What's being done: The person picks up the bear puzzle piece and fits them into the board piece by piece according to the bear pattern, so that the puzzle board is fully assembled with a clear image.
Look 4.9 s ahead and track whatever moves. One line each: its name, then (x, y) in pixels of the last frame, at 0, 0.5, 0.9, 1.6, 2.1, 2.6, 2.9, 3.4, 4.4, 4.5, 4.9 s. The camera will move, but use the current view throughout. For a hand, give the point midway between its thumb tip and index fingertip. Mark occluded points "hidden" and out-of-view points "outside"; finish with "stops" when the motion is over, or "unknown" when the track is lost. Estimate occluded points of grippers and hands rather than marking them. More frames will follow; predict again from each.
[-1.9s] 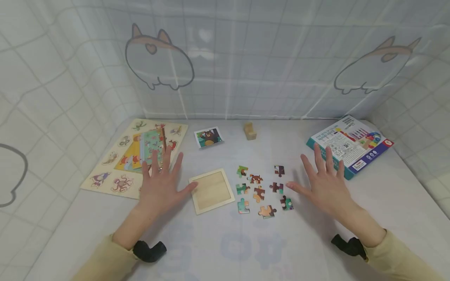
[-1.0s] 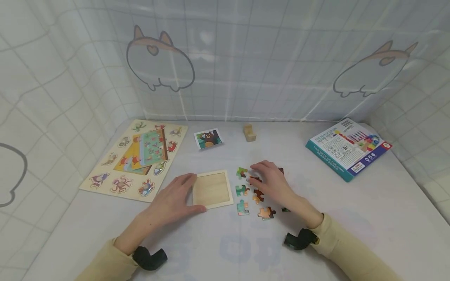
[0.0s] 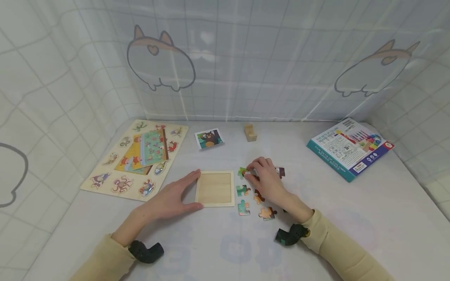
light green corner jigsaw piece: (243, 172) (243, 170) (240, 170) (214, 177) (207, 178) stops
right hand: (240, 175) (241, 173) (237, 173) (212, 177) (203, 177) (203, 180) (202, 180) (202, 180) (202, 178) stops

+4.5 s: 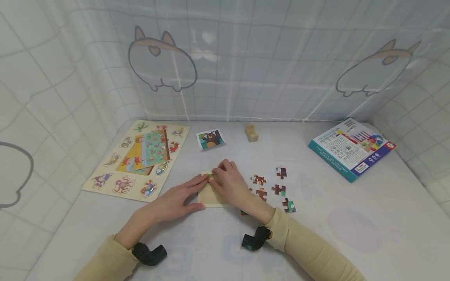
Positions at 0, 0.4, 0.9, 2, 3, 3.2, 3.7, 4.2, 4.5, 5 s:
bear face jigsaw piece: (259, 180) (259, 180) (259, 180) (259, 180) (259, 180) (259, 180) (259, 180) (259, 179) (258, 177) (248, 176)
right hand: (204, 178) (207, 177) (233, 174) (257, 176) (256, 182) (255, 182) (256, 181) (256, 181) (257, 178) (247, 178)

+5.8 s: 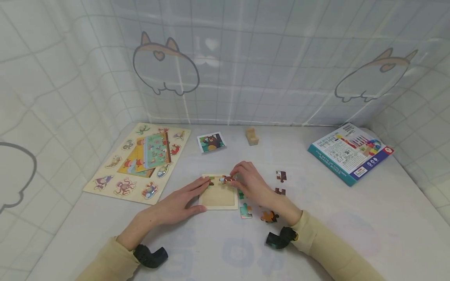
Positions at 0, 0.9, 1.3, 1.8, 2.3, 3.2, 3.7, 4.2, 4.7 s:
bear face jigsaw piece: (226, 180) (217, 181) (217, 181) (218, 181) stops
right hand: (224, 181) (212, 182) (213, 182) stops

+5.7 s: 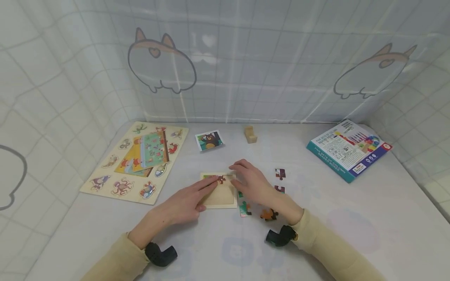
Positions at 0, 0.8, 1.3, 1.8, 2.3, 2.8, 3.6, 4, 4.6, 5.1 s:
dark brown corner jigsaw piece: (280, 173) (280, 173) (280, 174) (281, 174) (281, 175) (280, 175) (252, 176) (236, 176) (230, 179) (229, 180)
right hand: (224, 176) (273, 172) (278, 172) (278, 175) (278, 176) (278, 176) (248, 177) (232, 176) (224, 179) (224, 181)

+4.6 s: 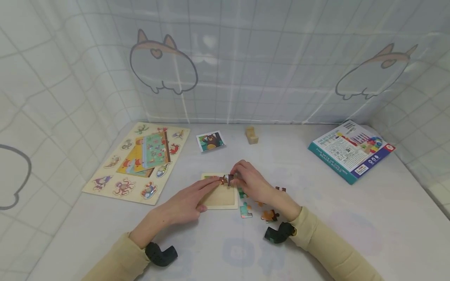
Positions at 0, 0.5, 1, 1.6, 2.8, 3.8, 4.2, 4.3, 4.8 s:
left hand: (206, 196) (212, 195) (218, 195) stops
right hand: (225, 180) (225, 181) (224, 182) (224, 182) (225, 182) (243, 187) (243, 191) (242, 192) (240, 194)

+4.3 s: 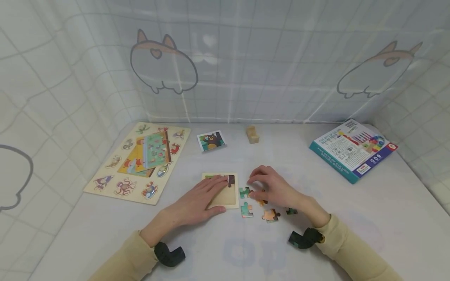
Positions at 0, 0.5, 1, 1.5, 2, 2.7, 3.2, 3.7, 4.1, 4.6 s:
teal and green edge jigsaw piece: (245, 192) (245, 192) (244, 192) (245, 192) (246, 189) (242, 187) (217, 184) (212, 187) stops
left hand: (220, 196) (220, 195) (203, 195) (201, 194) unknown
right hand: (243, 192) (241, 194) (241, 194) (243, 193) (243, 191) (239, 189) (215, 186) (209, 187) stops

